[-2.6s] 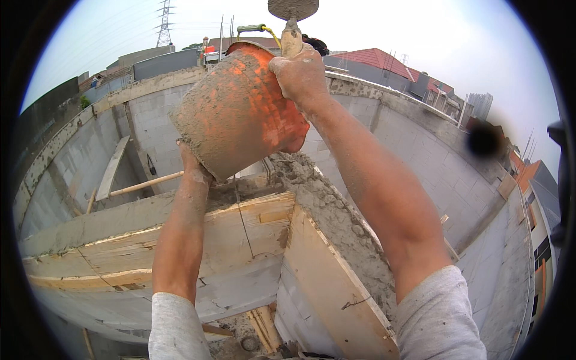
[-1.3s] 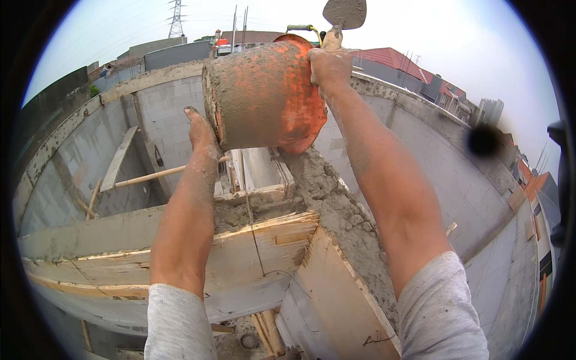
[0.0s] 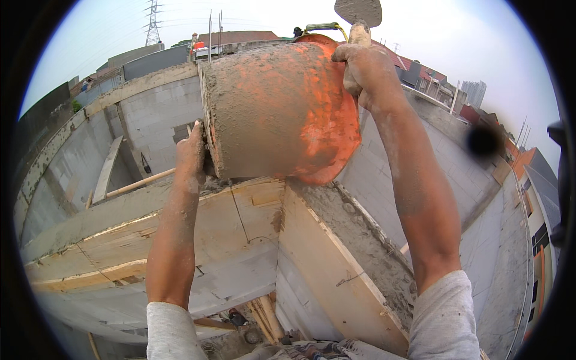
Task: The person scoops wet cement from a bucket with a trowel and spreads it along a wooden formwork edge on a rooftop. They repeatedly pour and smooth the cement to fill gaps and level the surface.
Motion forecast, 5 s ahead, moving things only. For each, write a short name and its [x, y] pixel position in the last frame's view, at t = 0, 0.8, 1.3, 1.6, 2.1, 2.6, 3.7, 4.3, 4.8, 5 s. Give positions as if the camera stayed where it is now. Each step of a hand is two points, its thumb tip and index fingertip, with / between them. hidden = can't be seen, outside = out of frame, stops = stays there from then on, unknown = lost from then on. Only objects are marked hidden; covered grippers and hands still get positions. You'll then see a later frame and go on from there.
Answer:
cement-coated orange bucket: [277, 112] [343, 153] [395, 193] [428, 221] [480, 296] [507, 323] hidden [441, 212] [188, 283] [202, 281]
wooden-handled trowel: [359, 23] [455, 58] [519, 99] [543, 126] hidden hidden hidden hidden [84, 179] [132, 207]
left hand: [199, 120]/[213, 136] [219, 160]/[238, 183] [260, 185]/[266, 226] [294, 212]/[299, 238] [392, 305]/[379, 299] [460, 354]/[441, 337] outside/[476, 345] [308, 267]/[330, 240] [210, 267]/[232, 266] [217, 282]/[235, 285]
right hand: [338, 54]/[340, 57] [432, 81]/[423, 85] [487, 131]/[477, 126] [519, 146]/[514, 147] unknown

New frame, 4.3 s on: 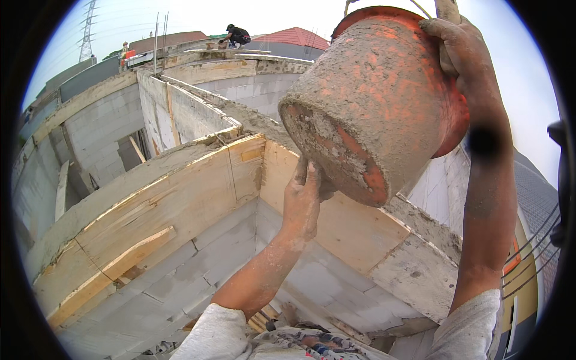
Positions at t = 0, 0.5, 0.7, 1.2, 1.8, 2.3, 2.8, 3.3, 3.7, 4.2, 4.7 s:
cement-coated orange bucket: [376, 103] [207, 232] [210, 241] [209, 279] [224, 310] [220, 340] [222, 330] [227, 319] [230, 318] [231, 315] [234, 312]
wooden-handled trowel: [447, 13] [166, 98] [195, 131] [218, 240] [205, 255] [251, 71] [239, 105] [246, 100] [249, 89] [260, 100] [268, 104]
left hand: [313, 163]/[315, 158] [210, 230]/[226, 229] [212, 255]/[227, 257] [193, 325]/[202, 331] [228, 333]/[231, 333] [231, 352]/[232, 352] [227, 336]/[229, 336] [228, 330]/[229, 330] [227, 327]/[228, 328] [231, 326]/[233, 327] [237, 330]/[239, 331]
right hand: [426, 22]/[428, 27] [190, 180]/[199, 180] [202, 207]/[201, 198] [217, 272]/[216, 268] [240, 270]/[240, 257] [272, 87]/[270, 75] [252, 106]/[252, 104] [263, 100]/[261, 98] [261, 102]/[261, 98] [282, 111]/[279, 108] [292, 121]/[290, 117]

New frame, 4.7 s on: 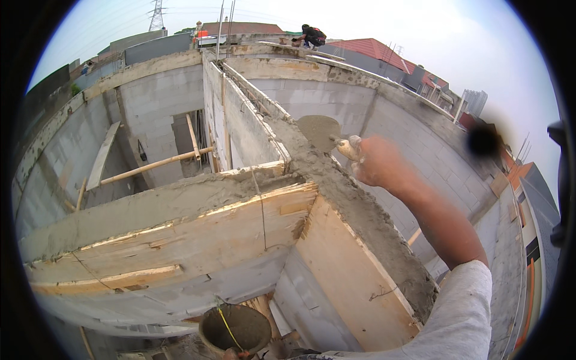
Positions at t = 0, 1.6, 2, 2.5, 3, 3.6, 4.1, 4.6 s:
wooden-handled trowel: [333, 139] [316, 133] [366, 118] [335, 155] [347, 168] [363, 157] [366, 183] [362, 188]
right hand: [359, 170]/[357, 163] [338, 149]/[337, 146] [365, 128]/[370, 137] [359, 140]/[362, 151] [364, 156]/[373, 167] [374, 172]/[373, 174] [397, 206]/[395, 192] [394, 212]/[392, 197]

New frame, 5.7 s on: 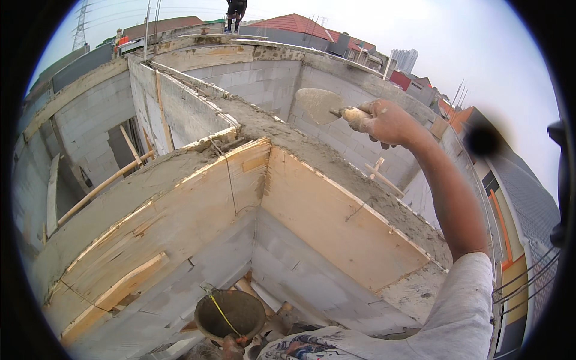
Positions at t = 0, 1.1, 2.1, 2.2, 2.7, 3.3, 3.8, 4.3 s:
cement-coated orange bucket: [230, 316] [224, 322] [226, 336] [224, 332] [231, 307] [228, 322] [234, 318] [229, 317]
wooden-handled trowel: [336, 112] [368, 169] [328, 141] [350, 159] [444, 252] [284, 128] [448, 257] [328, 152]
left hand: [229, 338]/[231, 336] [225, 341]/[227, 339] [231, 351]/[230, 353] [227, 348]/[227, 349] [225, 328]/[227, 329] [224, 340]/[227, 341] [228, 335]/[231, 337] [231, 340]/[233, 340]
right hand: [356, 124]/[356, 122] [391, 174]/[389, 190] [344, 135]/[356, 147] [370, 158]/[379, 171] [460, 265]/[457, 267] [298, 131]/[303, 141] [466, 271]/[460, 276] [340, 155]/[345, 169]

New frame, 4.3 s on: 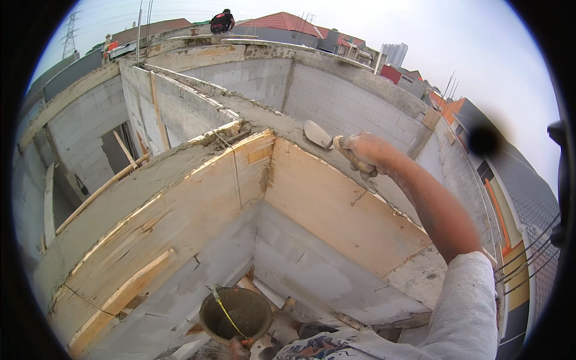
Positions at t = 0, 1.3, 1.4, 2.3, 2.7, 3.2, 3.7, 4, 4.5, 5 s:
cement-coated orange bucket: [236, 315] [241, 310] [243, 307] [262, 291] [264, 296] [257, 299] [268, 297] [261, 299] [253, 296] [265, 299]
wooden-handled trowel: [329, 141] [306, 119] [306, 119] [419, 176] [482, 216] [438, 229] [477, 257] [441, 232] [470, 255] [332, 267]
left hand: [239, 338]/[241, 338] [250, 334]/[252, 333] [249, 332]/[251, 331] [248, 312]/[251, 313] [247, 315]/[249, 316] [241, 312]/[242, 314] [252, 320]/[251, 318] [246, 311]/[247, 313] [240, 312]/[240, 311] [246, 318]/[249, 320]
right hand: [342, 144]/[347, 157] [319, 117]/[328, 125] [318, 116]/[327, 124] [429, 193]/[430, 196] [495, 226]/[495, 232] [460, 250]/[453, 251] [489, 274]/[483, 282] [458, 250]/[455, 248] [482, 275]/[475, 283] [363, 300]/[364, 284]

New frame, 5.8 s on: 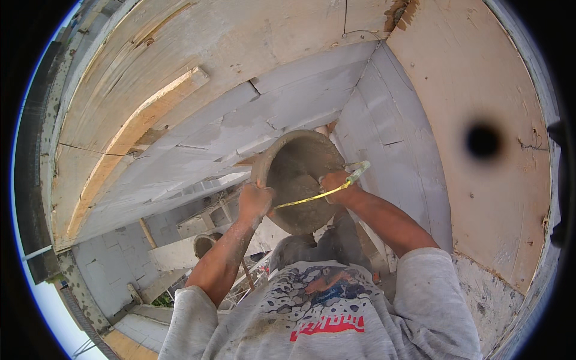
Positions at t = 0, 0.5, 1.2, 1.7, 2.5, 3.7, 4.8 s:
cement-coated orange bucket: [297, 182] [269, 196] [310, 146] [320, 136] [287, 151] [229, 179] [225, 210]
wooden-handled trowel: [308, 187] [284, 219] [362, 137] hidden hidden [221, 156] [300, 213]
left hand: [272, 191]/[268, 196] [243, 215]/[243, 217] [274, 186]/[282, 182] [290, 181]/[298, 181] [272, 191]/[275, 194] [263, 210]/[237, 208] [216, 221]/[212, 226]
right hand: [331, 193]/[330, 189] [305, 229]/[308, 216] [443, 163]/[435, 149] unknown

